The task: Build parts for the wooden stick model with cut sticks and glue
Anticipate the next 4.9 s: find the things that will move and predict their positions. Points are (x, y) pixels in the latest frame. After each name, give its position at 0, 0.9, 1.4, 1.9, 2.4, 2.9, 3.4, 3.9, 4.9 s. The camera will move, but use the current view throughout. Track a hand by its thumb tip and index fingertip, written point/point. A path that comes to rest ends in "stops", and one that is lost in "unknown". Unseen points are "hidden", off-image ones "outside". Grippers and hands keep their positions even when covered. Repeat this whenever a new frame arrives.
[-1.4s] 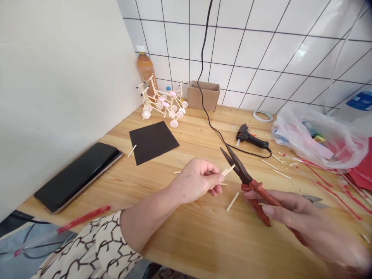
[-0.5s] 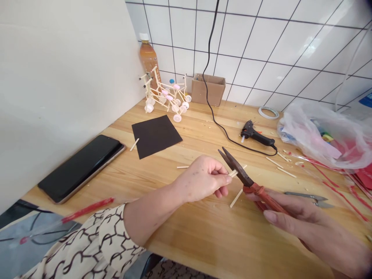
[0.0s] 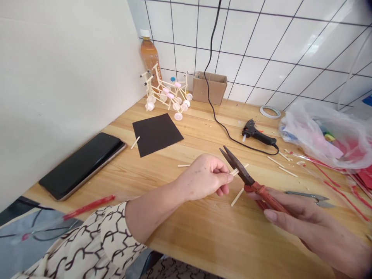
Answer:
red-handled pliers: (255, 188) (253, 188) (252, 190) (252, 194) (252, 197) (252, 198) (253, 199) (251, 198) (257, 200)
short wooden stick: (234, 173) (233, 172) (232, 174) (231, 179) (230, 181) (230, 181) (230, 182) (230, 182) (234, 183)
left hand: (233, 178)/(231, 187) (233, 176)/(229, 186) (231, 179)/(229, 187) (230, 183)/(228, 189) (229, 188)/(226, 191) (228, 189)/(226, 192) (228, 188)/(227, 193) (227, 188)/(227, 193) (233, 187)/(229, 194)
right hand: (263, 213)/(248, 192) (256, 211)/(244, 186) (260, 210)/(246, 202) (269, 220)/(264, 219) (273, 227)/(265, 224) (275, 232)/(265, 226) (273, 232)/(264, 226) (274, 233)/(265, 227) (270, 227)/(256, 216)

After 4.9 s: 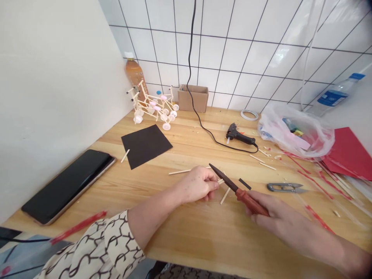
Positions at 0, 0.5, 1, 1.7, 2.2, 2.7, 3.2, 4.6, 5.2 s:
red-handled pliers: (242, 195) (242, 191) (242, 194) (258, 185) (254, 178) (246, 182) (242, 185) stops
short wooden stick: (220, 182) (220, 179) (220, 180) (219, 176) (221, 174) (219, 173) (224, 178) (215, 185) (216, 177)
left hand: (220, 185)/(217, 193) (220, 182)/(214, 190) (219, 183)/(213, 193) (218, 180)/(215, 189) (222, 178)/(219, 185) (221, 177)/(217, 182) (225, 182)/(223, 184) (214, 189)/(216, 193) (212, 179)/(211, 183)
right hand: (254, 216)/(242, 209) (257, 217)/(235, 191) (259, 219)/(244, 212) (266, 208)/(255, 202) (261, 194)/(247, 180) (259, 192)/(249, 189) (235, 192)/(233, 186) (218, 187)/(215, 190) (247, 160)/(249, 164)

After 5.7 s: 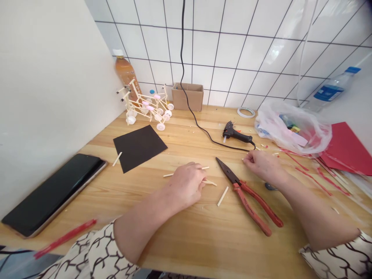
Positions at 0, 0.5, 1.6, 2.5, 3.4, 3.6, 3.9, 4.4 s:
tiny wooden stick offcut: (241, 165) (237, 170) (222, 187) (221, 189) hidden hidden hidden hidden
left hand: (204, 182)/(203, 186) (208, 179)/(211, 178) (220, 179)/(218, 187) (222, 181)/(220, 185) (206, 177)/(204, 182) (199, 181)/(201, 184) (198, 186)/(202, 188) (201, 183)/(204, 184)
right hand: (245, 160)/(247, 165) (237, 169)/(239, 175) (221, 183)/(220, 185) (220, 184)/(221, 189) (251, 164)/(252, 168) (254, 165)/(256, 172) (240, 166)/(239, 169) (220, 184)/(213, 187)

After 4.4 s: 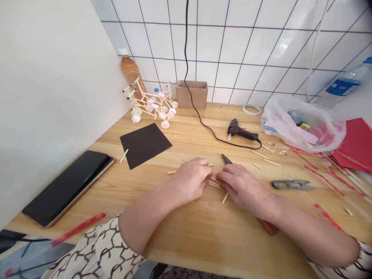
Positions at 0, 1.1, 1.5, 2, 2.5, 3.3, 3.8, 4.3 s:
red-handled pliers: (243, 184) (256, 183) stops
short wooden stick: (225, 198) (240, 186) hidden hidden hidden hidden hidden hidden
short wooden stick: (214, 181) (218, 179) (214, 179) (214, 179) (214, 180) (216, 181) (218, 184) (222, 174)
short wooden stick: (214, 185) (218, 183) (214, 184) (214, 184) (213, 184) (217, 184) (218, 186) (222, 175)
left hand: (206, 180)/(208, 182) (211, 181)/(212, 185) (202, 179)/(204, 183) (202, 179)/(204, 184) (202, 179)/(205, 184) (209, 185)/(209, 185) (209, 186)/(207, 192) (217, 180)/(218, 184)
right hand: (224, 182)/(218, 184) (244, 172)/(241, 181) (226, 184)/(223, 184) (226, 181)/(223, 184) (225, 181)/(222, 185) (226, 181)/(224, 185) (228, 184)/(228, 191) (229, 173)/(227, 176)

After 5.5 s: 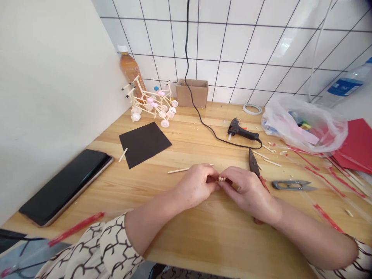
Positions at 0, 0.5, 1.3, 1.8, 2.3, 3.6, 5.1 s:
long wooden stick: (186, 169) (186, 169) (186, 169) (186, 169) (186, 169) (227, 171) (242, 152)
short wooden stick: (221, 179) (224, 178) (226, 177) (227, 175) (231, 173) (224, 176) hidden
short wooden stick: (220, 180) (222, 177) (224, 175) (221, 172) (221, 183) (218, 195) (218, 195)
left hand: (220, 185)/(222, 185) (219, 182)/(223, 187) (224, 185)/(223, 190) (216, 179)/(214, 187) (214, 178)/(209, 179) (221, 175)/(217, 180) (219, 176)/(234, 167)
right hand: (222, 181)/(221, 188) (224, 180)/(225, 186) (223, 179)/(225, 185) (224, 173)/(226, 179) (228, 168)/(231, 177) (227, 169)/(226, 178) (231, 169)/(232, 177)

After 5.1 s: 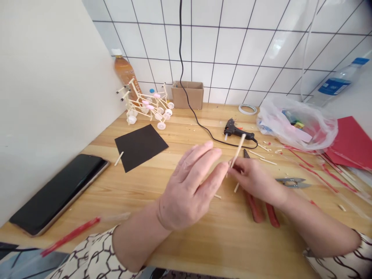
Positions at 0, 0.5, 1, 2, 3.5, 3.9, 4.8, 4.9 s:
red-handled pliers: (254, 184) (254, 184) (254, 184) (254, 184) (254, 184) (254, 180) (243, 172) (240, 172)
long wooden stick: (238, 152) (238, 159) (238, 159) (241, 160) (234, 161) (225, 152) (203, 140) (202, 141)
left hand: (215, 176)/(229, 167) (217, 176)/(222, 173) (215, 175)/(220, 174) (225, 180)/(227, 185) (222, 178)/(220, 188) (215, 169)/(215, 179) (201, 153)/(200, 160) (201, 154)/(200, 161)
right hand: (227, 169)/(229, 176) (227, 167)/(226, 174) (228, 168)/(227, 175) (222, 176)/(223, 177) (230, 175)/(231, 173) (249, 199)/(257, 197) (261, 194)/(243, 189) (257, 196)/(240, 189)

